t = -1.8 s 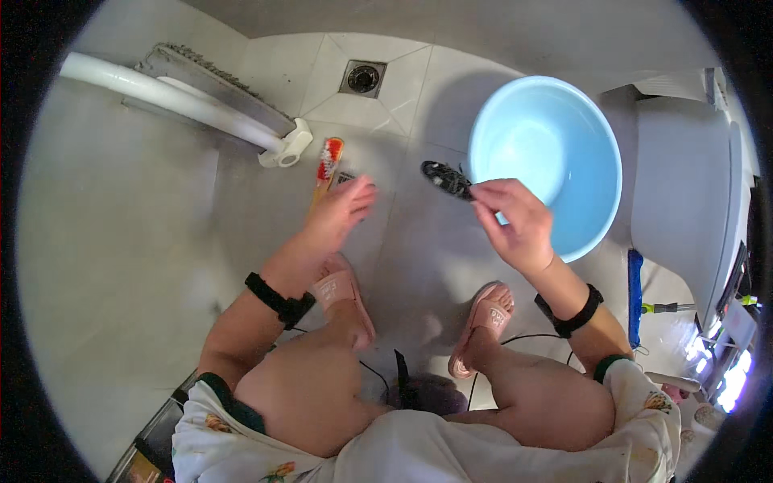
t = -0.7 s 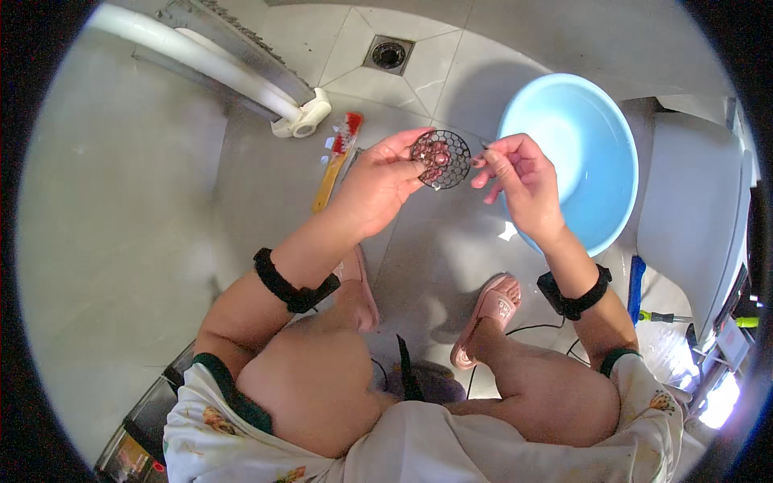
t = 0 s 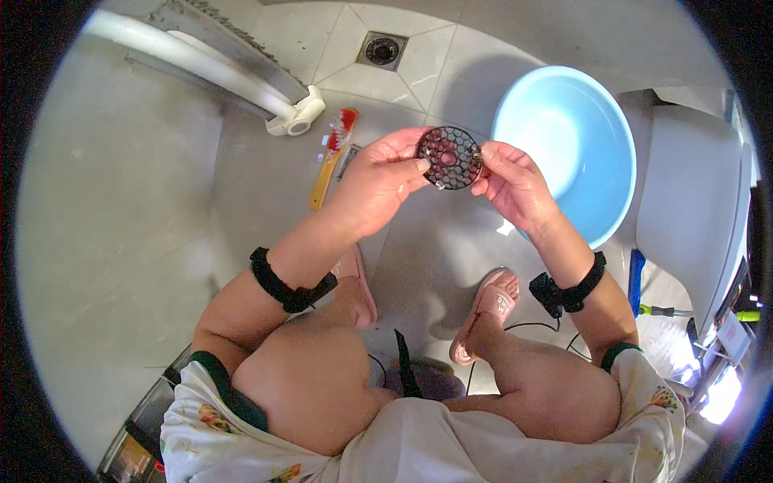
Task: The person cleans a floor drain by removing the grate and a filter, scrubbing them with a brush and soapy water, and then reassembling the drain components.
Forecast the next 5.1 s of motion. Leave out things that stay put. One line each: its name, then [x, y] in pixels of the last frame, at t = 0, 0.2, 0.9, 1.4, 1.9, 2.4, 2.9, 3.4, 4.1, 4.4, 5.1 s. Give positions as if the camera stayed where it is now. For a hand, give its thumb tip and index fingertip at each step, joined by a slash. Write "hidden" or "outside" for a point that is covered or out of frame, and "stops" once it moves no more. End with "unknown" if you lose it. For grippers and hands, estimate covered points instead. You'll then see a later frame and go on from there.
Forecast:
round black mesh drain filter: [449, 157] [445, 153] [444, 156] [443, 148] [442, 147] [450, 153] [458, 152] [463, 143] [459, 141] [458, 151] [457, 148]
left hand: [427, 159]/[439, 130] [425, 156]/[436, 128] [438, 158]/[442, 131] [427, 152]/[434, 124] [428, 153]/[436, 123] [437, 161]/[445, 127] [440, 175]/[450, 129] [444, 175]/[458, 126] [441, 175]/[453, 119] [438, 175]/[450, 127] [437, 154]/[443, 125]
right hand: [489, 142]/[473, 148] [497, 137]/[480, 146] [476, 160]/[477, 151] [486, 152]/[482, 151] [455, 190]/[457, 182] [475, 155]/[473, 157] [460, 166]/[460, 163] [460, 157]/[458, 161] [457, 154]/[451, 158] [457, 161]/[457, 163] [456, 190]/[454, 168]

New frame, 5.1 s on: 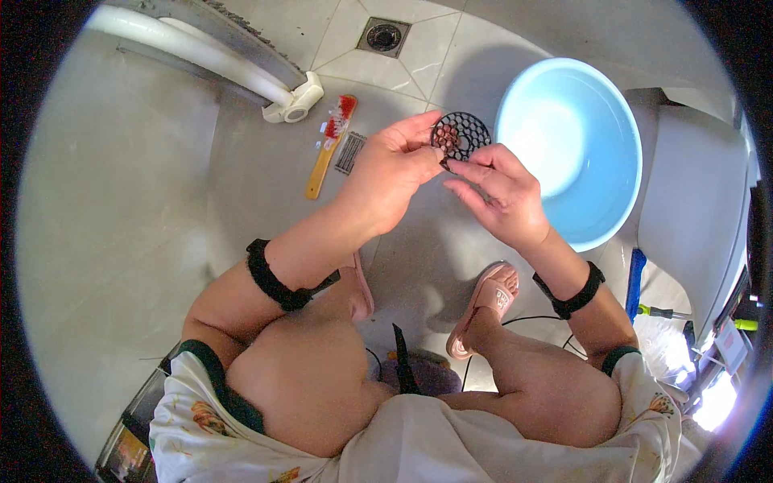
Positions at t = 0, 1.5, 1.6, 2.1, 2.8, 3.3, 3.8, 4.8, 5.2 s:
round black mesh drain filter: [460, 139] [456, 135] [462, 138] [454, 136] [413, 131] [375, 128] [364, 131] [354, 119] [321, 128]
left hand: [440, 144]/[447, 114] [437, 144]/[443, 104] [439, 149]/[449, 107] [434, 146]/[445, 106] [390, 142]/[395, 103] [357, 138]/[362, 103] [351, 138]/[349, 109] [337, 126]/[337, 106] [312, 131]/[311, 125]
right hand: [458, 183]/[457, 160] [491, 136]/[489, 131] [487, 138]/[488, 135] [503, 140]/[496, 146] unknown

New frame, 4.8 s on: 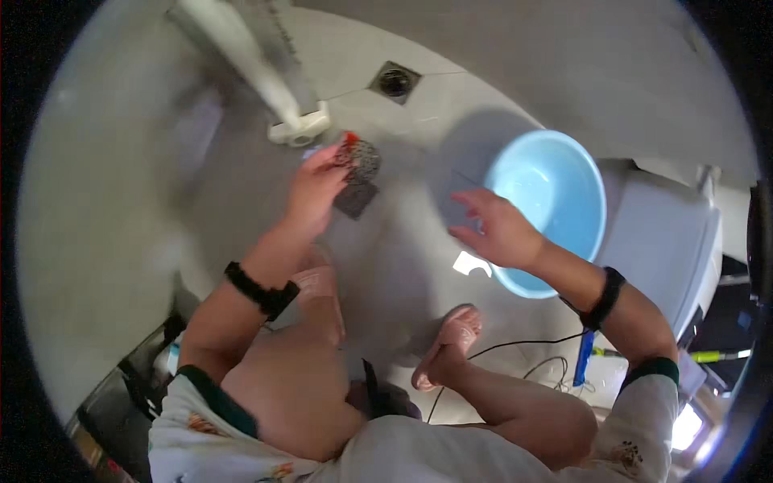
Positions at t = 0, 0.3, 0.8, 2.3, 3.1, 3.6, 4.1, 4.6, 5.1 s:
round black mesh drain filter: [359, 161] [323, 162] [343, 162] [290, 190] [291, 186] [331, 152] [342, 144] [339, 148] [346, 136]
square metal drain grate: [355, 197] [338, 197] [362, 200] stops
left hand: [343, 164]/[344, 144] [315, 163]/[314, 157] [328, 173]/[329, 163] [278, 200]/[276, 193] [281, 196]/[278, 188] [312, 177]/[317, 158] [331, 154]/[338, 147] [331, 156]/[339, 154] [340, 147]/[346, 142]
right hand: [457, 232]/[456, 194] [347, 209]/[354, 167] [355, 158]/[355, 164] [401, 98]/[393, 90] [388, 113]/[392, 112] [345, 147]/[344, 152] [350, 138]/[352, 124] [386, 112]/[389, 117] [423, 104]/[418, 111]

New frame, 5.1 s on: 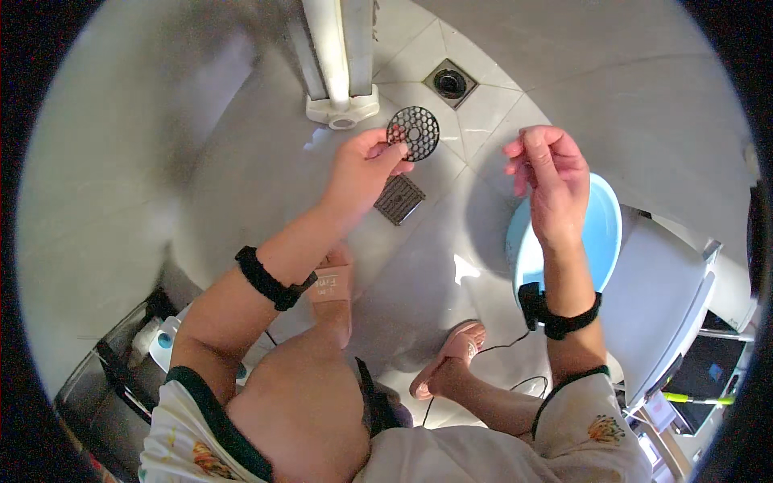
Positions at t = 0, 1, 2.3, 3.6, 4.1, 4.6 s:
round black mesh drain filter: [413, 133] [436, 165] [423, 159] [446, 84] stops
left hand: [405, 144]/[410, 139] [411, 173]/[419, 170] [403, 165]/[405, 165] [339, 169]/[343, 146] [338, 172]/[343, 156] [346, 170]/[353, 155]
right hand: [531, 135]/[520, 138] [730, 235]/[724, 236] [724, 247]/[723, 243] [452, 93]/[463, 82] [431, 109]/[442, 87] [389, 216]/[405, 173]

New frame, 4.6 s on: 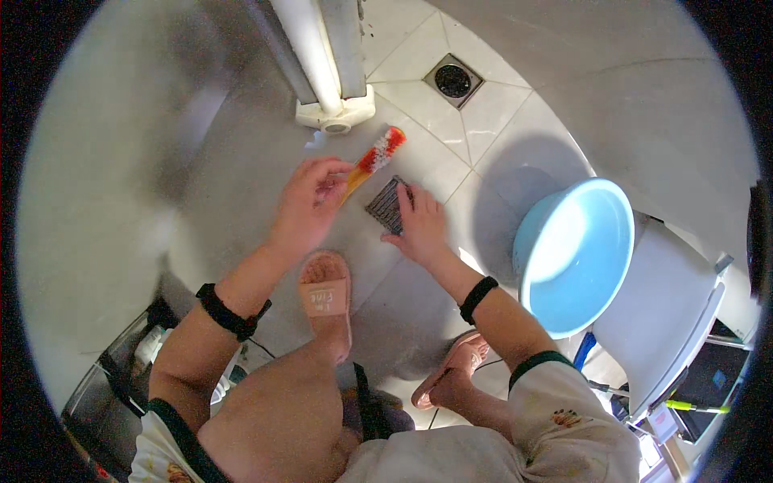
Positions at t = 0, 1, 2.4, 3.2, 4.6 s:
square metal drain grate: [389, 205] hidden [435, 141] stops
left hand: [340, 184]/[348, 167] [325, 188]/[330, 174] [313, 199]/[317, 187] [362, 185]/[369, 173] [370, 188]/[379, 175]
right hand: [391, 227]/[407, 181] [462, 102]/[463, 89] [470, 81]/[466, 85] [673, 205]/[660, 207] [743, 266]/[738, 257]

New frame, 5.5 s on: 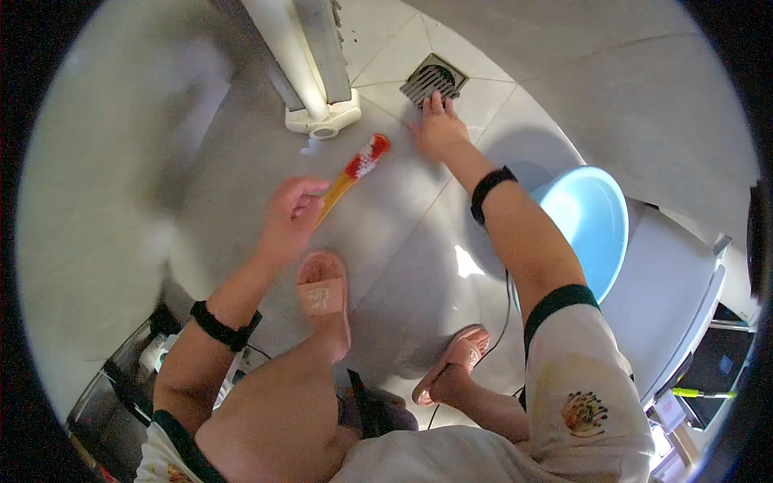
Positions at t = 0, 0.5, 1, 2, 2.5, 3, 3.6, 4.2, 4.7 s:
square metal drain grate: [428, 87] [440, 77] [441, 77] [449, 81] stops
yellow-handled scrub brush with red and white bristles: [347, 179] [347, 179] [347, 179] [337, 193] [332, 192] [344, 168] [144, 363] [136, 403] [144, 423]
left hand: [318, 198]/[324, 186] [310, 198]/[313, 185] [316, 205]/[319, 190] [328, 242]/[314, 227] [308, 240]/[293, 223] [321, 214]/[305, 197] [181, 396]/[169, 391] [148, 390]/[140, 402] [140, 424]/[119, 411]
right hand: [413, 124]/[430, 95] [421, 113]/[438, 86] [409, 107]/[425, 74] [416, 118]/[430, 83] [403, 111]/[423, 77] [480, 226]/[467, 191] [610, 336]/[621, 312] [597, 387]/[608, 367] [575, 401]/[578, 389]

